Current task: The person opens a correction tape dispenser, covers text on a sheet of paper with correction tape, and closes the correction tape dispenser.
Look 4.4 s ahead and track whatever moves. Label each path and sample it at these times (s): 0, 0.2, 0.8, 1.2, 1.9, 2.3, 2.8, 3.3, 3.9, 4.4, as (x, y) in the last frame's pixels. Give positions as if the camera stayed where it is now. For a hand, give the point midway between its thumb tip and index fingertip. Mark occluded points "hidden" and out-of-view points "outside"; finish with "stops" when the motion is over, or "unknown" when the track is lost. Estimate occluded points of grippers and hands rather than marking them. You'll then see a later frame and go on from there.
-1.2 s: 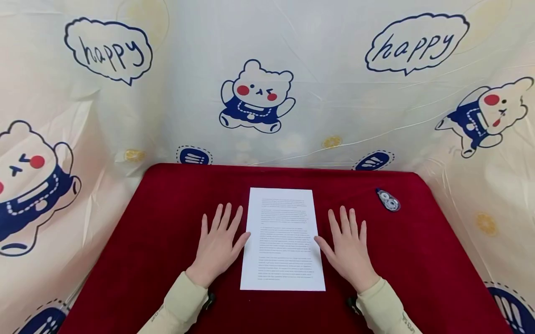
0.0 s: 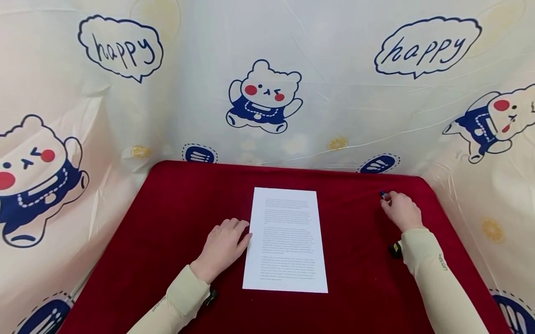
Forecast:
blue correction tape dispenser: (387, 198) (388, 198) (387, 200) (378, 201) (351, 206) (334, 211) (316, 213) (304, 215) (300, 223) (298, 227)
left hand: (240, 232) (238, 232) (236, 234) (237, 234) (240, 235) (240, 234) (240, 234) (238, 233) (241, 237) (259, 236)
right hand: (378, 201) (383, 201) (383, 204) (374, 205) (347, 209) (328, 213) (310, 217) (299, 217) (301, 228) (296, 230)

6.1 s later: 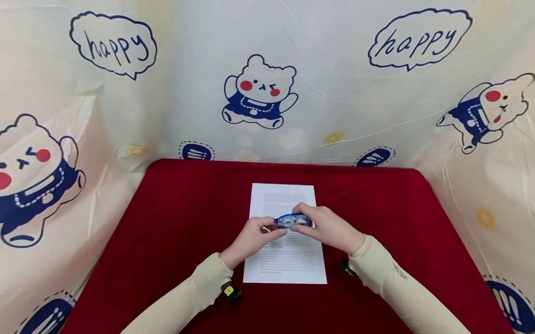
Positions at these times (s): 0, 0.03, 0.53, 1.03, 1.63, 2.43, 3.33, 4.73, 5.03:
blue correction tape dispenser: (293, 221) (292, 221) (295, 207) (285, 192) (273, 189) (271, 190) (270, 190) (276, 190) (278, 190)
left hand: (278, 232) (278, 233) (263, 233) (250, 229) stops
right hand: (284, 226) (283, 226) (286, 210) (273, 195) (263, 191) (261, 192) (261, 192) (267, 193) (269, 193)

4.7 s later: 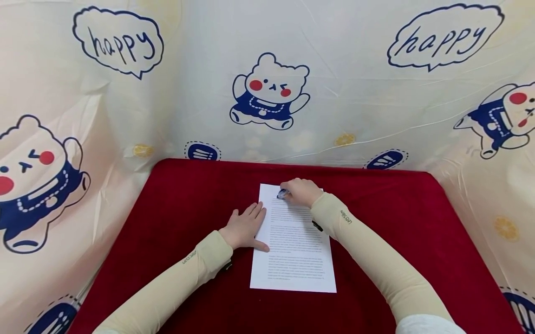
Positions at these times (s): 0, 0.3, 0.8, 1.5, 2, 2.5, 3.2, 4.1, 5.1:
blue correction tape dispenser: (283, 193) (286, 193) (290, 194) (295, 194) (302, 194) (308, 194) (317, 195) (322, 196) (301, 194)
right hand: (275, 195) (277, 196) (281, 197) (286, 197) (294, 198) (300, 198) (308, 199) (314, 199) (291, 198)

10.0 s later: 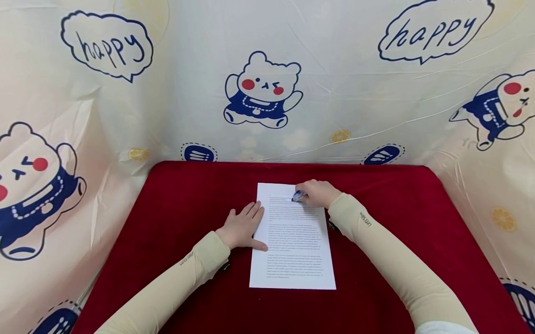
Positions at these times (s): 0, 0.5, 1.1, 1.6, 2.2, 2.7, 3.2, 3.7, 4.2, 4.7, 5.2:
blue correction tape dispenser: (299, 196) (305, 196) (311, 196) (317, 196) (322, 196) (324, 196) (317, 192) (291, 194) (282, 198) stops
right hand: (291, 198) (296, 199) (303, 200) (308, 199) (313, 199) (315, 198) (308, 197) (281, 198) (273, 201) stops

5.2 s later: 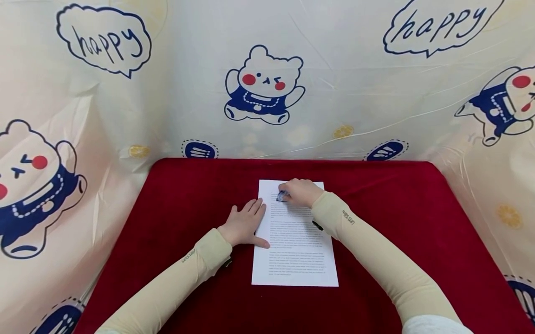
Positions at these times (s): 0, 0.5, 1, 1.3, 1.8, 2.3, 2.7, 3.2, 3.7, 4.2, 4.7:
blue correction tape dispenser: (283, 196) (285, 196) (289, 197) (292, 197) (296, 197) (301, 197) (305, 196) (309, 196) (312, 197) (315, 198) (316, 197)
right hand: (274, 197) (276, 197) (280, 198) (283, 199) (288, 199) (294, 199) (298, 199) (302, 199) (305, 199) stops

